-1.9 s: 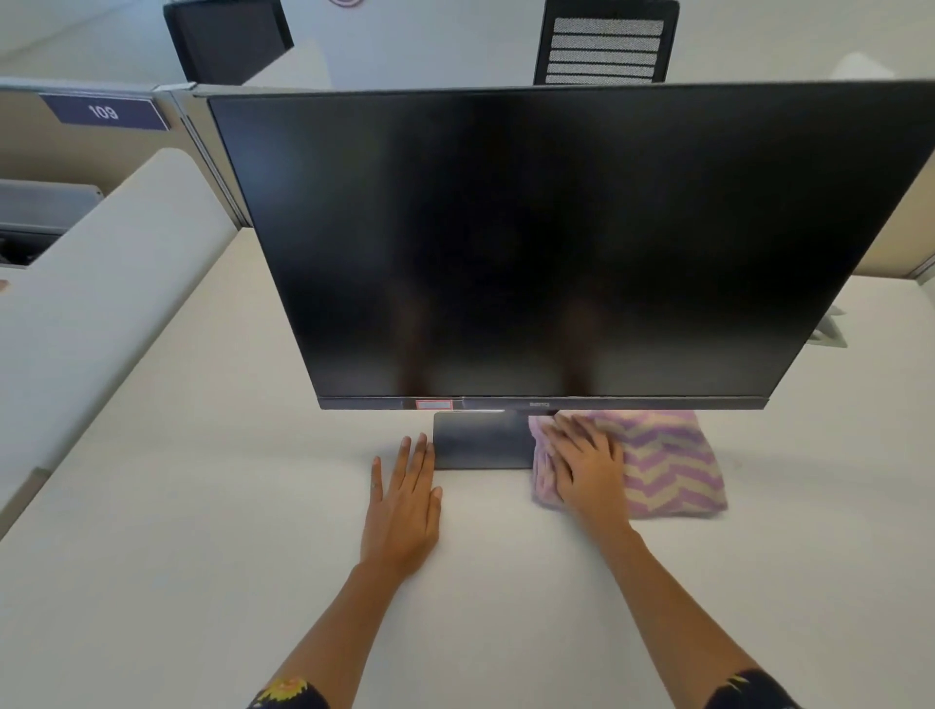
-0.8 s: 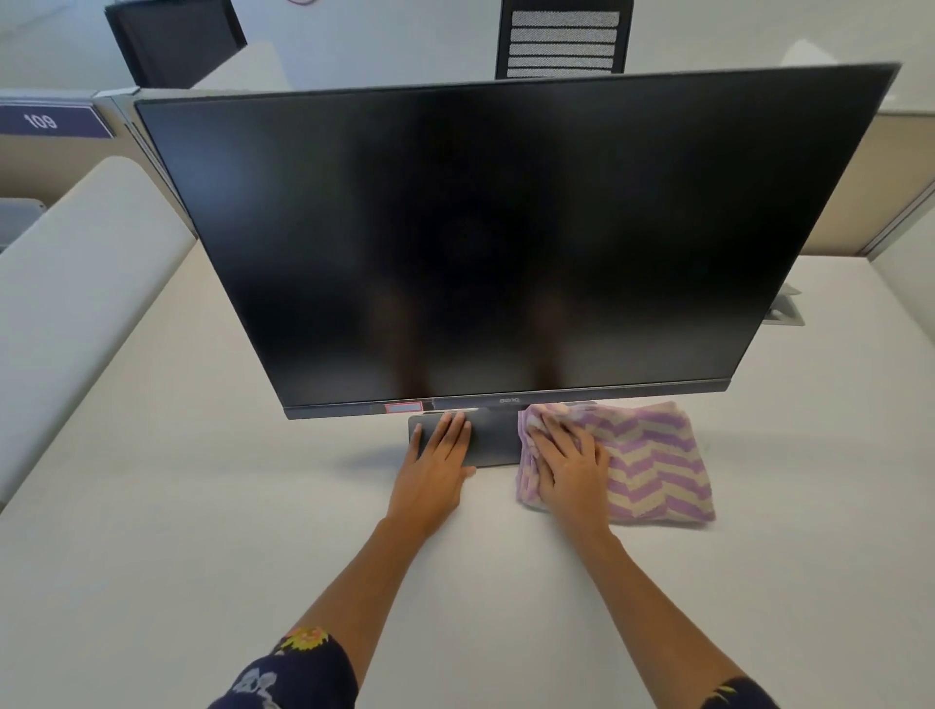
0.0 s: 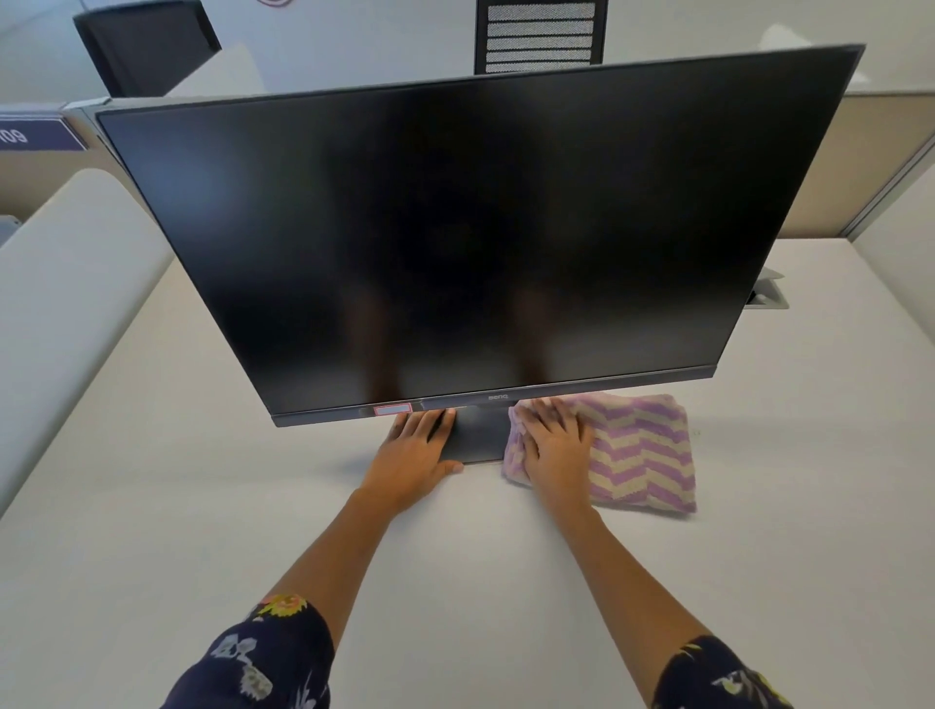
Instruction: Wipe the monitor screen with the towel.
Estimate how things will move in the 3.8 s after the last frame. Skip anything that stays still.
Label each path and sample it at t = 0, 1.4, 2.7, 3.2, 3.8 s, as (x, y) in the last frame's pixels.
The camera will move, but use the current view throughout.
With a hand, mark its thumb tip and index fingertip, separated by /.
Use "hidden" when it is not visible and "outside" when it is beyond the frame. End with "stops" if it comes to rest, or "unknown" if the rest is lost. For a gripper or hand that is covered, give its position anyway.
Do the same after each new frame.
purple and cream chevron towel: (600, 452) (624, 451) (625, 464) (570, 463) (510, 457)
left hand: (462, 458)/(449, 407) (463, 451)/(449, 403) (447, 460)/(421, 416) (405, 454)/(389, 423) (400, 462)/(392, 423)
right hand: (518, 429)/(524, 416) (544, 435)/(556, 410) (544, 431)/(575, 398) (490, 422)/(502, 423) (422, 450)/(434, 436)

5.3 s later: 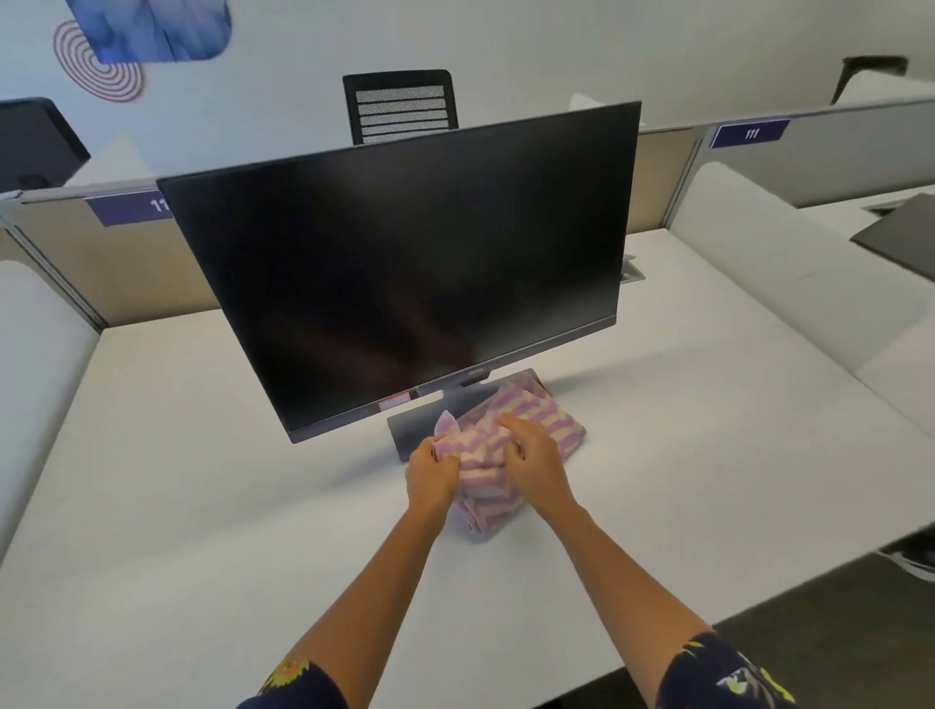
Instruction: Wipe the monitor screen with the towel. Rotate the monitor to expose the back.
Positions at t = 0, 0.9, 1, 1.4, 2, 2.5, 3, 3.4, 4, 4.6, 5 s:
black computer monitor: (435, 278) (435, 278) (435, 278) (435, 278) (435, 278) (435, 278) (435, 278) (435, 278) (435, 278) (444, 261) (446, 258)
purple and cream chevron towel: (500, 453) (563, 442) (600, 423) (709, 425) (705, 446) (708, 439) stops
left hand: (450, 444)/(446, 441) (603, 427)/(563, 386) (638, 412)/(594, 381) (743, 414)/(711, 379) (687, 431)/(656, 393) (599, 386)/(567, 366) (571, 369)/(552, 359) (552, 384)/(538, 378) (543, 437)/(516, 413) (550, 438)/(515, 414) (543, 447)/(507, 421)
right hand: (504, 432)/(499, 416) (621, 390)/(616, 400) (657, 372)/(649, 383) (754, 368)/(746, 367) (727, 405)/(725, 369) (662, 350)/(649, 333) (631, 336)/(630, 309) (605, 353)/(608, 332) (544, 392)/(533, 359) (547, 384)/(547, 355) (547, 398)/(548, 368)

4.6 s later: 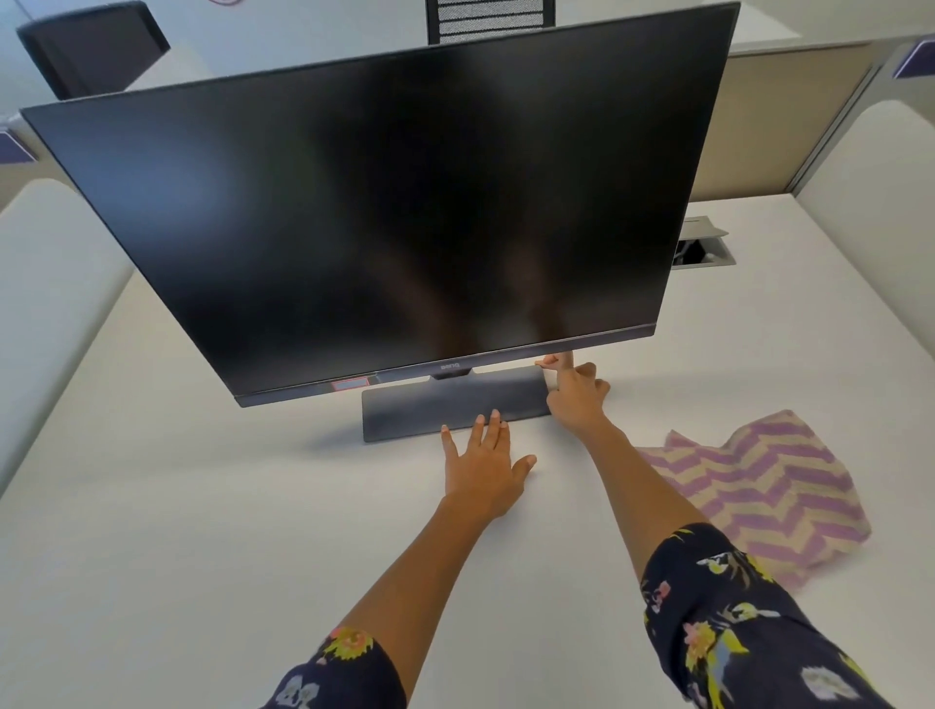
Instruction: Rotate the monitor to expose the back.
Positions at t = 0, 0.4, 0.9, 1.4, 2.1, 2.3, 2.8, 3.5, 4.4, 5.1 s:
black computer monitor: (427, 227) (427, 223) (424, 224) (418, 227) (415, 230) (417, 230) (418, 230) (406, 239) (401, 251) (398, 266)
left hand: (531, 455)/(503, 415) (519, 464)/(491, 422) (504, 473)/(480, 427) (490, 479)/(468, 432) (469, 486)/(456, 436) (469, 487)/(456, 436) (459, 486)/(446, 437) (430, 480)/(427, 440) (463, 469)/(450, 433) (510, 481)/(537, 475)
right hand: (554, 386)/(563, 349) (548, 402)/(559, 367) (537, 416)/(553, 378) (526, 432)/(540, 394) (504, 442)/(519, 397) (507, 445)/(520, 399) (494, 455)/(511, 407) (434, 461)/(489, 419) (516, 491)/(543, 466) (592, 478)/(577, 466)

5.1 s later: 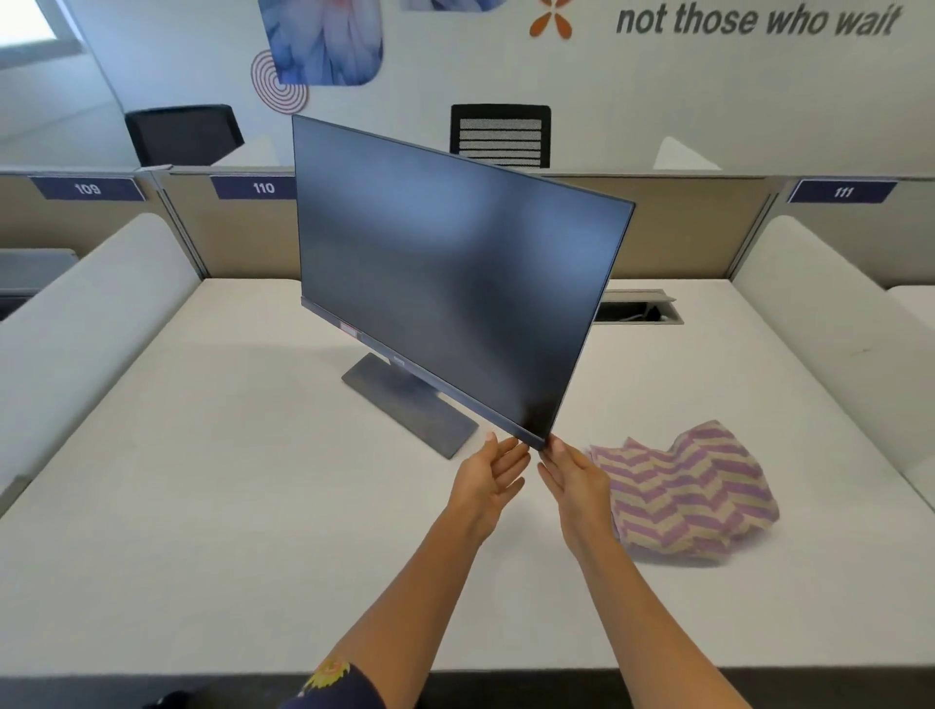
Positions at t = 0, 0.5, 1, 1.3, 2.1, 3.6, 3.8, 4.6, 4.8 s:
black computer monitor: (428, 278) (431, 285) (424, 291) (420, 295) (400, 294) (401, 297) (401, 297) (384, 294) (381, 295)
left hand: (497, 439)/(518, 445) (489, 461)/(507, 461) (442, 477)/(474, 478) (418, 485)/(453, 488) (357, 501)/(385, 489) (438, 393)/(447, 393) (433, 384)/(439, 387) (382, 373)/(403, 356) (432, 400)/(436, 376)
right hand: (560, 445)/(550, 442) (536, 460)/(534, 450) (501, 476)/(497, 466) (477, 481)/(471, 474) (405, 491)/(393, 480) (483, 364)/(464, 380) (470, 350)/(460, 365) (437, 306)/(419, 337) (438, 305)/(420, 336)

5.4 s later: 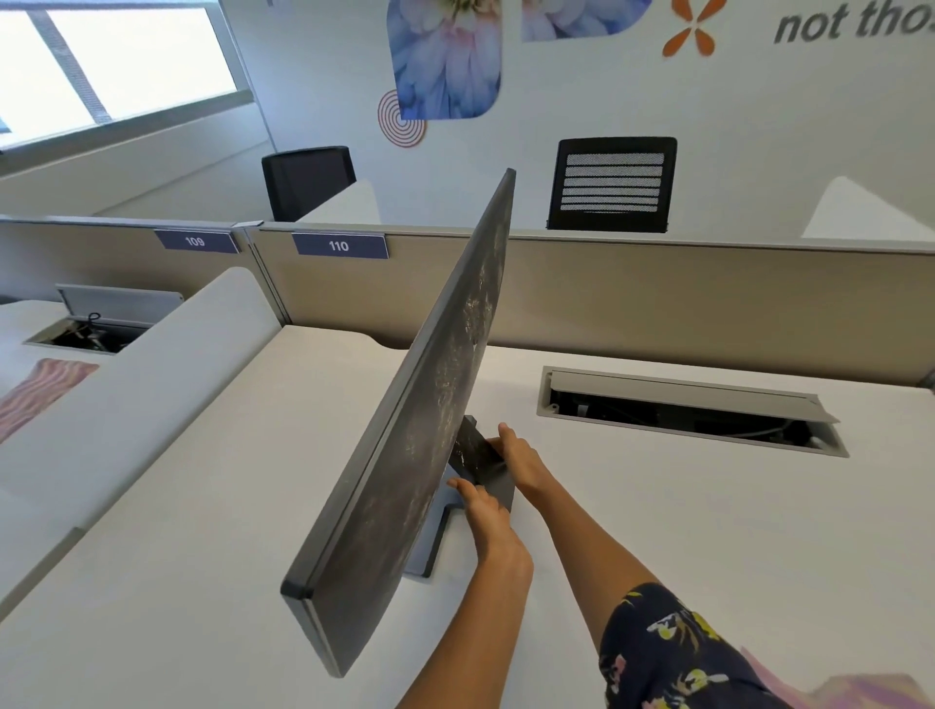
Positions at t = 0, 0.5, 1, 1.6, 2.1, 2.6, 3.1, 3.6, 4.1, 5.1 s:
black computer monitor: (428, 406) (435, 402) (433, 402) (446, 399) (441, 400) (437, 408) (434, 397) (439, 388) (443, 383) (481, 364)
left hand: (455, 476)/(495, 466) (481, 486)/(493, 490) (486, 492)/(491, 503) (470, 520)/(479, 522) (489, 547)/(496, 543) (491, 542)/(498, 538) (480, 541)/(492, 545) (464, 509)/(453, 508) (463, 486)/(466, 508) (473, 469)/(468, 474)
right hand: (502, 431)/(483, 451) (493, 469)/(488, 461) (492, 477)/(493, 465) (524, 502)/(521, 485) (545, 506)/(531, 506) (548, 524)/(527, 511) (533, 533)/(526, 516) (500, 495)/(506, 483) (483, 472)/(495, 471) (499, 469)/(508, 481)

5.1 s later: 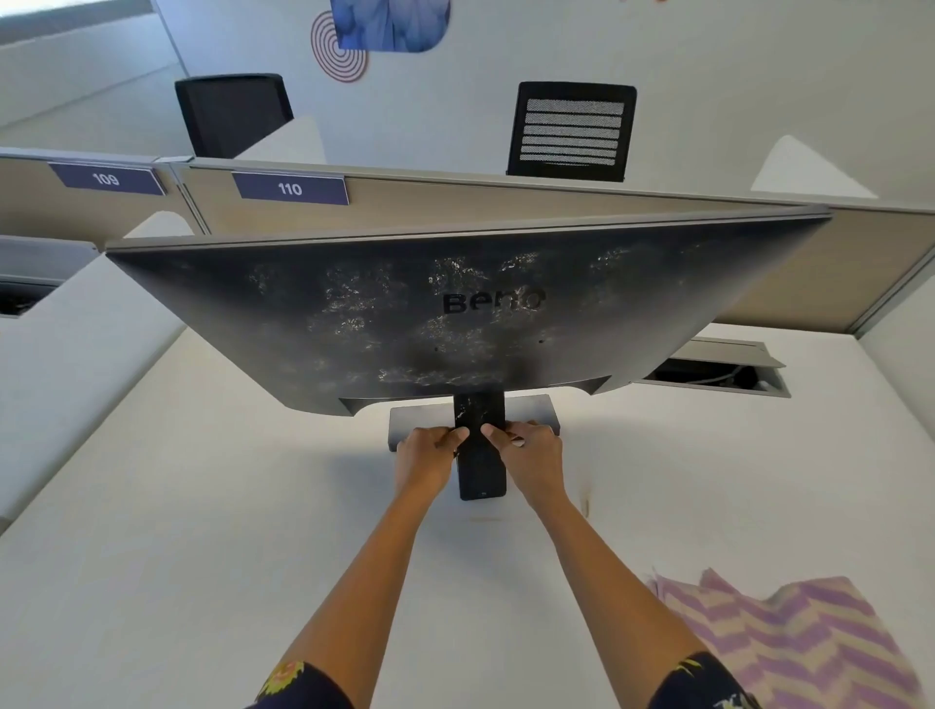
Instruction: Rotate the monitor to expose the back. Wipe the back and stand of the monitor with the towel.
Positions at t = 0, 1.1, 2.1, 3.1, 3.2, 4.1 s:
purple and cream chevron towel: (789, 646) (789, 646) (789, 646) (782, 701) (789, 699) (801, 678)
left hand: (461, 425)/(453, 431) (464, 478)/(456, 476) (466, 473)/(457, 467) (588, 577)/(578, 520) (602, 578)/(590, 521) (699, 483)/(697, 479)
right hand: (488, 424)/(495, 435) (488, 484)/(504, 470) (485, 485)/(510, 469) (851, 651)/(908, 689) (850, 640)/(871, 665) (701, 467)/(700, 432)

